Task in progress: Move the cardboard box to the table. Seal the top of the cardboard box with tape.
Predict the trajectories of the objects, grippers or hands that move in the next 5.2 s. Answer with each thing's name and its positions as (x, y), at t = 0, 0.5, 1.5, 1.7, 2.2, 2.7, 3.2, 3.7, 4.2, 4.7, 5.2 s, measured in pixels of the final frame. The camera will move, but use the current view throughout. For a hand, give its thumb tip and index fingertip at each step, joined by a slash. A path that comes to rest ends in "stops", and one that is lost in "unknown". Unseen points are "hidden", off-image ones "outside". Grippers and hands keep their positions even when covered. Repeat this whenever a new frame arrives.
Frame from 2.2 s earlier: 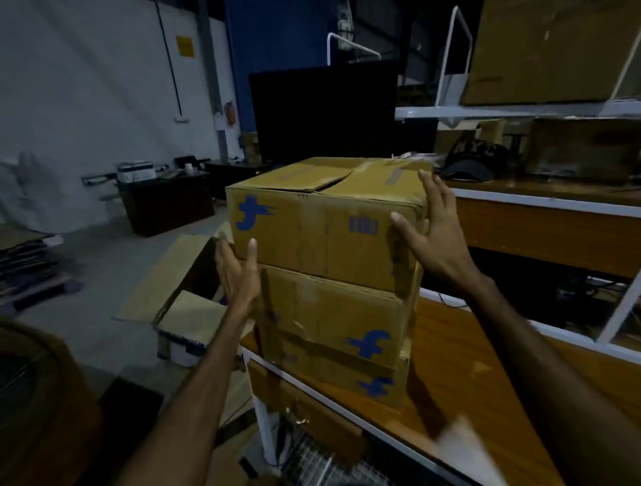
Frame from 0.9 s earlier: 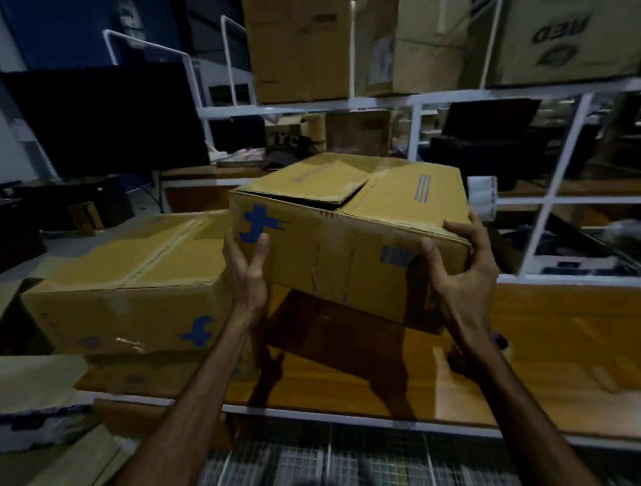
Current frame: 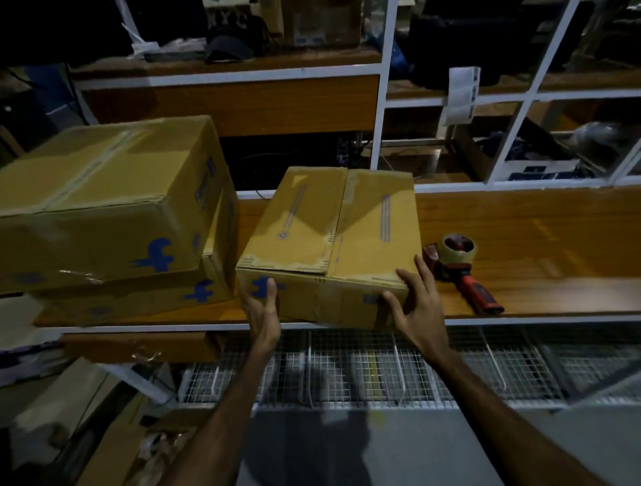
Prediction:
brown Flipkart cardboard box: (330, 243) (312, 239) (342, 234) (350, 232) (375, 229) (367, 228) (375, 229) (397, 227) stops
red and black tape dispenser with tape roll: (458, 269) (458, 269) (473, 253) (497, 244) (505, 243) (505, 243) (505, 243) (501, 244) (500, 237) (524, 177) (505, 174)
left hand: (272, 276)/(241, 275) (294, 261)/(248, 260) (284, 247)/(267, 232) (290, 243)/(281, 225) (297, 227)/(294, 212) (293, 205)/(294, 202) (345, 222)/(346, 204) (470, 222)/(457, 202) (485, 223)/(471, 200) (500, 190)/(492, 198) (475, 166)/(479, 192)
right hand: (384, 290)/(397, 271) (336, 308)/(344, 289) (486, 270)/(487, 253) (506, 259)/(508, 245) (491, 210)/(486, 213) (464, 240)/(474, 235) (488, 246)/(484, 243) (503, 253)/(508, 235) (501, 239)/(505, 227) (525, 195)/(530, 177) (506, 201)/(514, 178)

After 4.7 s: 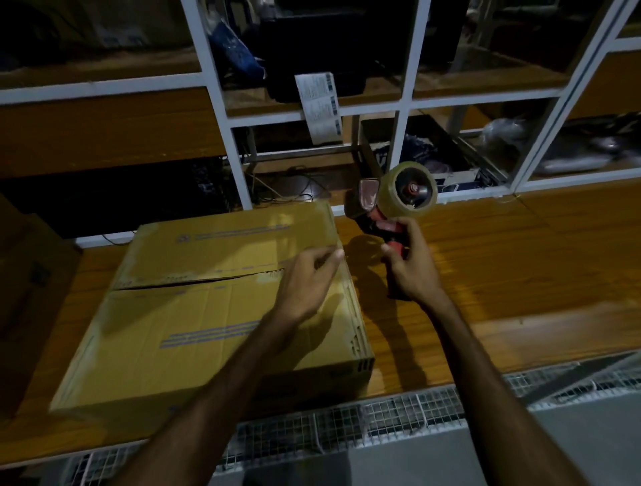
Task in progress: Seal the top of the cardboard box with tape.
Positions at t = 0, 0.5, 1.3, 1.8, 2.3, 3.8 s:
red and black tape dispenser with tape roll: (395, 212) (363, 217) (280, 185) (173, 214) (209, 216) (219, 245)
left hand: (341, 250)/(341, 254) (297, 225)/(312, 256) (193, 243)/(204, 254) (97, 270)/(100, 278) (83, 280)/(82, 296) (106, 300)/(112, 291)
right hand: (384, 245)/(389, 220) (351, 263)/(355, 234) (260, 235)/(256, 213) (169, 250)/(163, 220) (198, 253)/(191, 228) (203, 280)/(190, 252)

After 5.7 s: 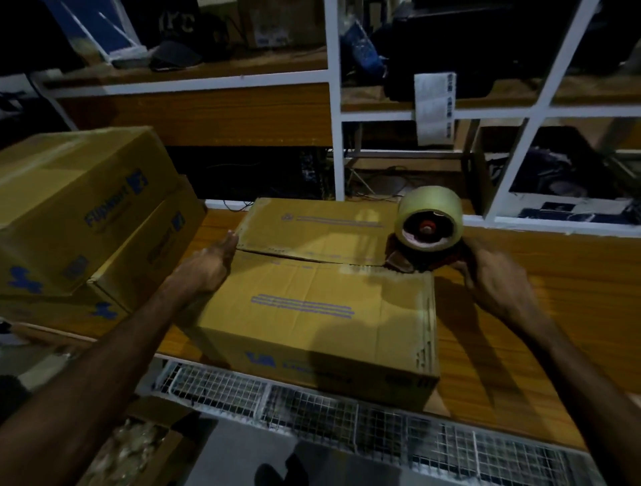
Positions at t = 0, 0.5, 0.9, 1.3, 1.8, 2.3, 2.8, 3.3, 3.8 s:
red and black tape dispenser with tape roll: hidden (430, 239) (433, 237) (429, 239) (488, 251) (451, 282) (436, 272) (487, 292) (472, 292)

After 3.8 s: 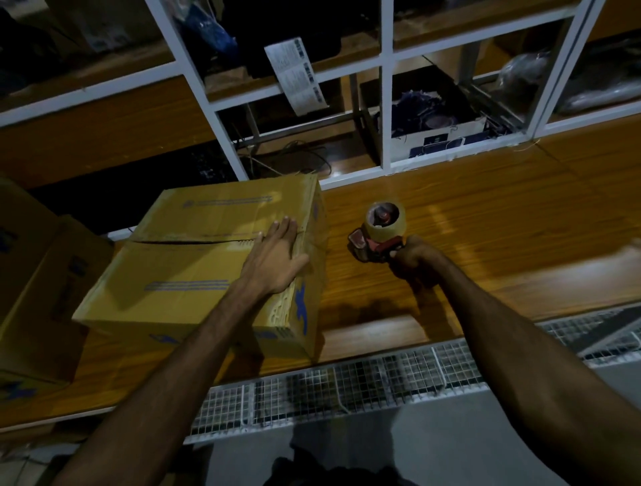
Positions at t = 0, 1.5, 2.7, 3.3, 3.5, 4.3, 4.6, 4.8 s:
left hand: (306, 252)/(290, 217) (306, 251)/(291, 216) (303, 244)/(311, 240) (177, 238)/(159, 222) (167, 228)/(138, 219) (136, 235)/(149, 247) (134, 236)/(140, 244) (131, 236)/(139, 244)
right hand: (395, 262)/(391, 255) (332, 248)/(331, 249) (306, 215)/(299, 212) (268, 240)/(301, 219) (245, 238)/(287, 221) (116, 258)/(145, 239) (214, 252)/(247, 231) (247, 242)/(293, 221)

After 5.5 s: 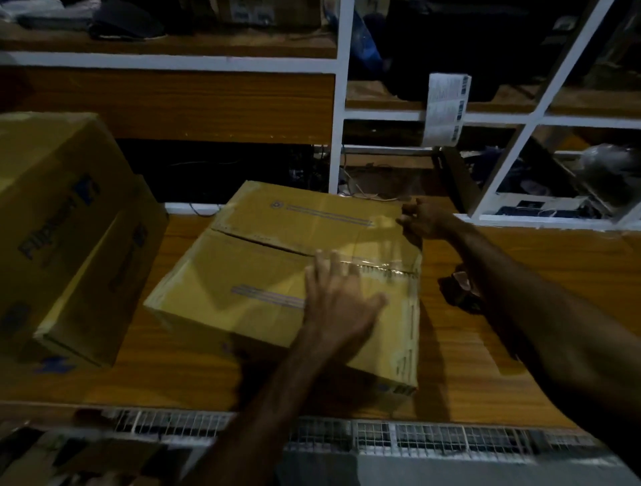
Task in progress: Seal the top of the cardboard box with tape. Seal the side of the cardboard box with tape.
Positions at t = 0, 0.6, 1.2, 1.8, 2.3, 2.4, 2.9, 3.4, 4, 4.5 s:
brown Flipkart cardboard box: (298, 281) (312, 281) (333, 278) (336, 271) stops
red and black tape dispenser with tape roll: (467, 291) (467, 291) (467, 291) (485, 294) (487, 272) (487, 268) (489, 247) (502, 220) (472, 193) (349, 210)
left hand: (386, 290)/(351, 260) (392, 363)/(389, 305) (299, 343)/(341, 317) (394, 348)/(394, 312) (456, 310)/(448, 282) (456, 306)/(445, 281) (459, 250)/(455, 277) (460, 239)/(463, 275) (376, 246)/(410, 263) (257, 282)/(261, 290)
right hand: (401, 218)/(409, 227) (434, 250)/(435, 263) (436, 324)/(447, 339) (492, 331)/(488, 327) unknown

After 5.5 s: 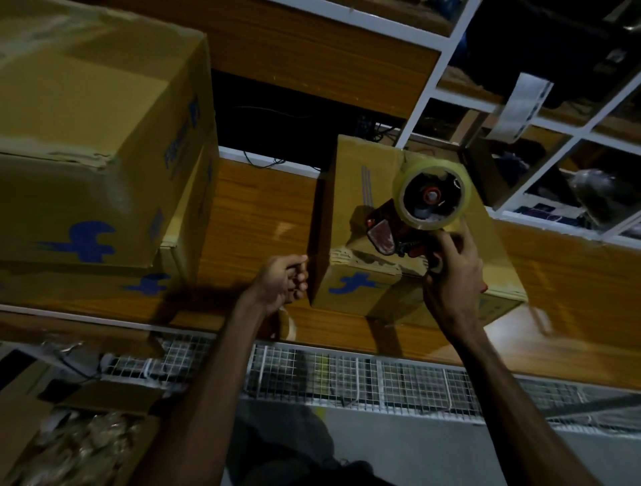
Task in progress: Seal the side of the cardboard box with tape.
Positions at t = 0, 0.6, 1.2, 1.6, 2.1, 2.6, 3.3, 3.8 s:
red and black tape dispenser with tape roll: (421, 215) (417, 230) (418, 229) (417, 230) (410, 231) (517, 250) (560, 264) (567, 267)
left hand: (305, 258)/(302, 269) (319, 268)/(319, 285) (333, 291)/(319, 275) (341, 276)/(344, 257) (332, 271)/(342, 257) (334, 277)/(340, 257) (435, 295)/(450, 274) (518, 303)/(501, 272)
right hand: (434, 263)/(430, 239) (432, 283)/(427, 251) (431, 280)/(429, 251) (432, 282)/(429, 251) (428, 274)/(427, 250) (530, 290)/(528, 266) (558, 307)/(558, 284) (556, 310)/(563, 285)

